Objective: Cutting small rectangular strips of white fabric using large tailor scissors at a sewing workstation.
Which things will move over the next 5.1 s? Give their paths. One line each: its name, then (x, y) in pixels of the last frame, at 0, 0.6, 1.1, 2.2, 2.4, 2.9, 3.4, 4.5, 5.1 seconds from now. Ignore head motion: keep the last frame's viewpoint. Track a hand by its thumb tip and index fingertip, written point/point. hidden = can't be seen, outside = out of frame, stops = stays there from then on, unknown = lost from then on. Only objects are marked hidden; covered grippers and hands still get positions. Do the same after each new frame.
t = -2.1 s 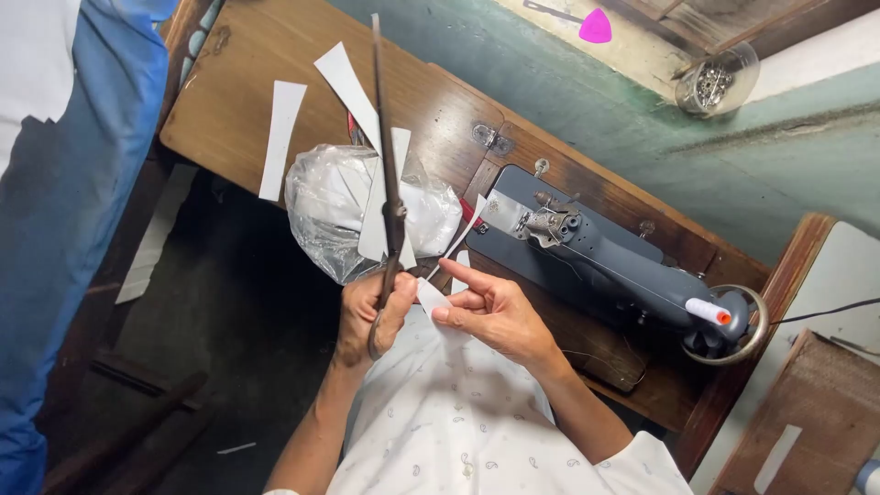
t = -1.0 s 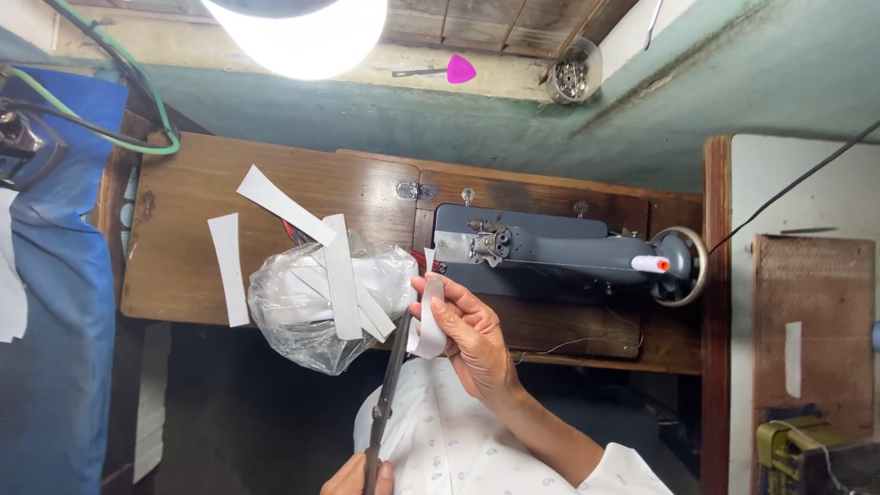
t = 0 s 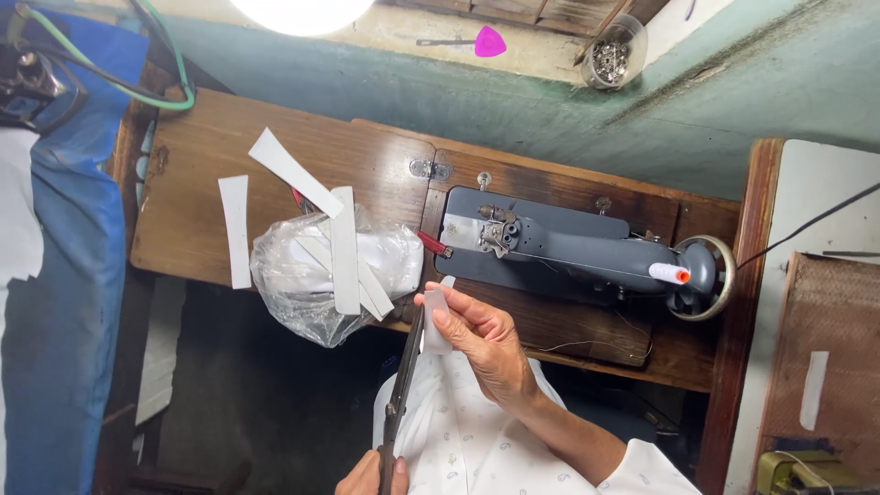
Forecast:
large metal tailor scissors: (395, 410) (397, 422) (375, 456) (380, 462) (380, 458) (379, 455) (383, 452) (380, 461) (376, 457)
long white fabric strip: (436, 319) (419, 329) (367, 361) (374, 364) (372, 364) (372, 360) (376, 358) (388, 358) (391, 356)
left hand: (403, 461)/(401, 476) (406, 471)/(410, 493) outside outside outside outside (392, 494)/outside outside outside
right hand: (438, 318)/(429, 286) (416, 323)/(402, 298) (361, 359)/(350, 340) (365, 367)/(351, 342) (365, 365)/(350, 341) (363, 360)/(349, 338) (368, 356)/(356, 332) (380, 357)/(364, 344) (381, 357)/(366, 342)

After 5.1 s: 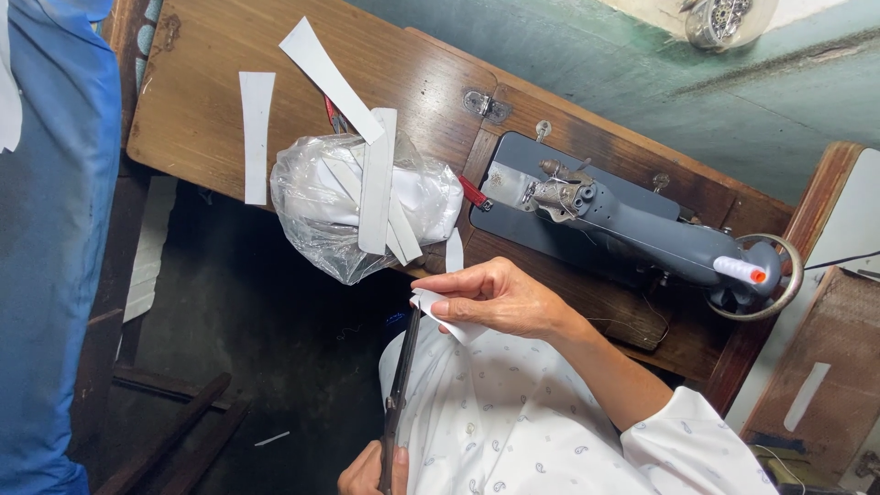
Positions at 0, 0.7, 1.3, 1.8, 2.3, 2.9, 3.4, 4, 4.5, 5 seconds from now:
large metal tailor scissors: (393, 403) (391, 401) (387, 403) (385, 400) (381, 395) (384, 386) (383, 385) (346, 350) (359, 355) (378, 366)
long white fabric strip: (443, 311) (448, 311) (449, 314) (447, 313) (447, 304) (449, 302) (450, 300) (455, 276) (472, 288) (493, 295)
left hand: (400, 448)/(400, 472) (393, 445)/(388, 476) (394, 447)/(390, 466) (389, 445)/(389, 466) (383, 442)/(383, 460) (386, 433)/(382, 454) (388, 428)/(381, 447) (367, 401)/(374, 421) (376, 403)/(377, 423) (378, 414)/(372, 437)
right hand: (435, 311)/(414, 290) (440, 312)/(417, 292) (441, 316)/(416, 297) (437, 316)/(414, 296) (439, 306)/(417, 286) (438, 302)/(416, 284) (440, 298)/(418, 279) (459, 274)/(439, 252) (485, 278)/(463, 256) (496, 286)/(480, 254)

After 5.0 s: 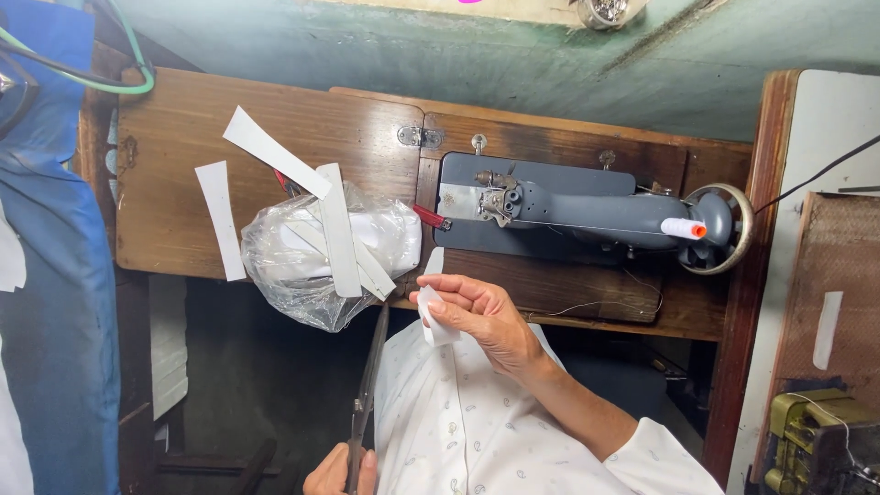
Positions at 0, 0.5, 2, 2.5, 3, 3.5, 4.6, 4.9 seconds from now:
large metal tailor scissors: (362, 404) (371, 410) (384, 420) (389, 420) (390, 418) (329, 405) (259, 339) (204, 345)
long white fabric strip: (435, 315) (435, 306) (435, 319) (434, 319) (432, 320) (436, 323) (371, 415) (305, 387)
left hand: (368, 451)/(369, 474) (383, 453)/(379, 465) (394, 466)/(387, 471) (395, 464)/(392, 471) (393, 463)/(392, 482) (348, 452)/(354, 479) (298, 381)/(308, 392) (263, 386)/(281, 393)
right hand: (432, 307)/(418, 280) (435, 304)/(421, 279) (436, 321)/(419, 300) (433, 322)/(417, 301) (432, 323)/(416, 302) (427, 307)/(404, 291) (307, 347)/(319, 394) (305, 418)/(293, 390)

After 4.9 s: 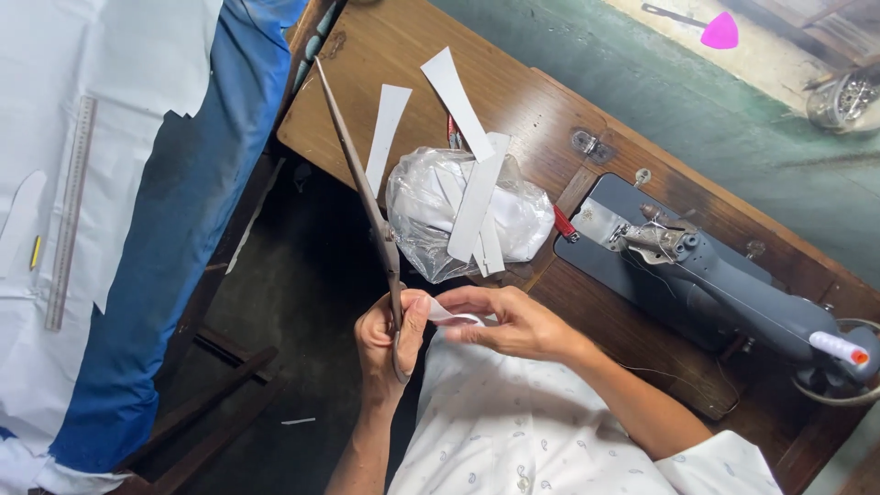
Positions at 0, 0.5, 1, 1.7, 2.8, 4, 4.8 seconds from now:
large metal tailor scissors: (385, 237) (342, 272) (341, 276) (329, 276) (460, 368) (473, 375) (470, 378)
long white fabric strip: (448, 315) (447, 334) (439, 339) (434, 301) (617, 281) (607, 262) (608, 257)
left hand: (417, 295)/(425, 310) (393, 332)/(415, 343) (411, 329)/(418, 335) (423, 312)/(433, 338) (460, 413)/(442, 422) (470, 416)/(461, 422) (467, 419)/(460, 426)
right hand: (442, 341)/(429, 312) (457, 336)/(426, 356) (448, 343)/(428, 364) (472, 333)/(428, 312) (623, 314)/(607, 286) (608, 303)/(593, 283) (605, 303)/(586, 283)

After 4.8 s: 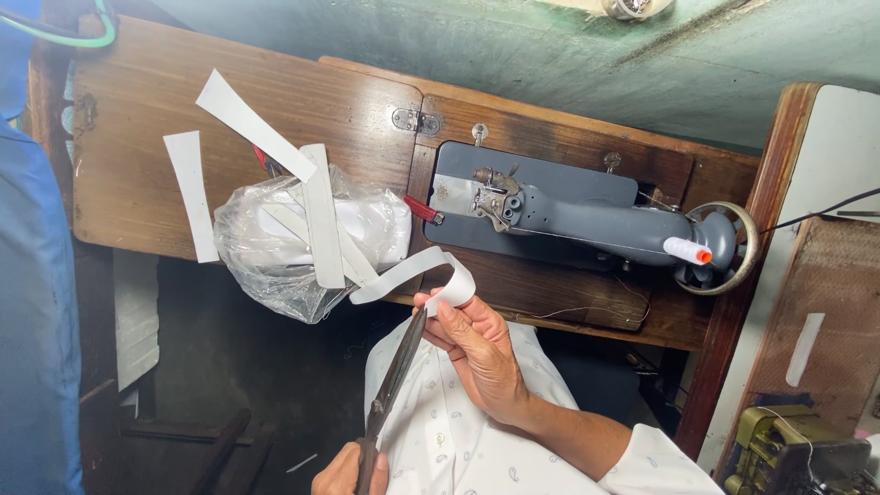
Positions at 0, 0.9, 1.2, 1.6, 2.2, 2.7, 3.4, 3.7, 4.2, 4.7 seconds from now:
left hand: (383, 455)/(383, 461) (382, 453)/(383, 462) (384, 451)/(383, 467) (370, 460)/(371, 467) (366, 456)/(365, 459) (371, 458)/(368, 464) (370, 456)/(368, 468) stops

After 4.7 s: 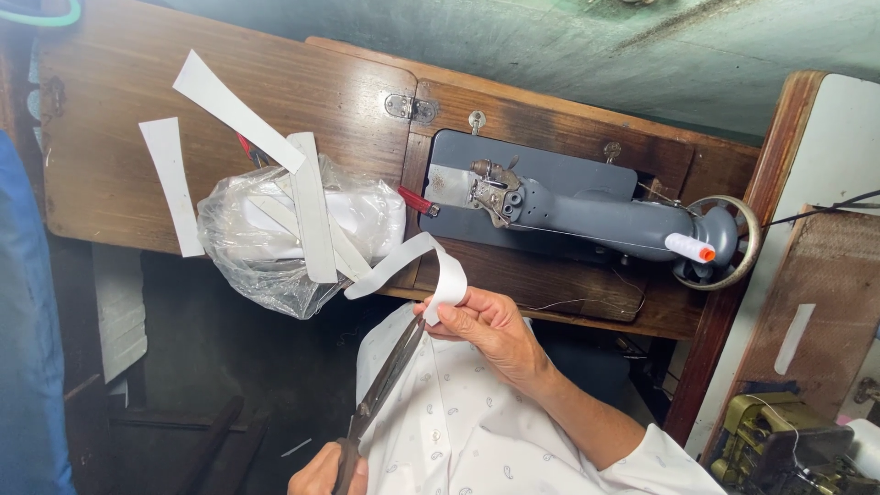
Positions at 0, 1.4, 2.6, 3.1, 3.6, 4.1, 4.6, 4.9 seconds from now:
large metal tailor scissors: (362, 412) (352, 416) (360, 412) (362, 413) (343, 402) (331, 306) (327, 294) (297, 349)
long white fabric strip: (428, 243) (424, 239) (426, 242) (430, 241) (432, 242) (420, 277) (400, 319) (429, 360)
left hand: (359, 458)/(360, 462) (349, 463)/(347, 468) (350, 454)/(347, 466) (349, 454)/(350, 466) (347, 449)/(357, 460) (375, 366)/(396, 359) (395, 371)/(408, 378) (341, 397)/(356, 411)
right hand: (443, 312)/(419, 301) (441, 311)/(418, 302) (440, 319)/(421, 300) (441, 319)/(422, 302) (451, 303)/(419, 301) (427, 326)/(408, 290) (419, 366)/(406, 355) (437, 333)/(434, 340)

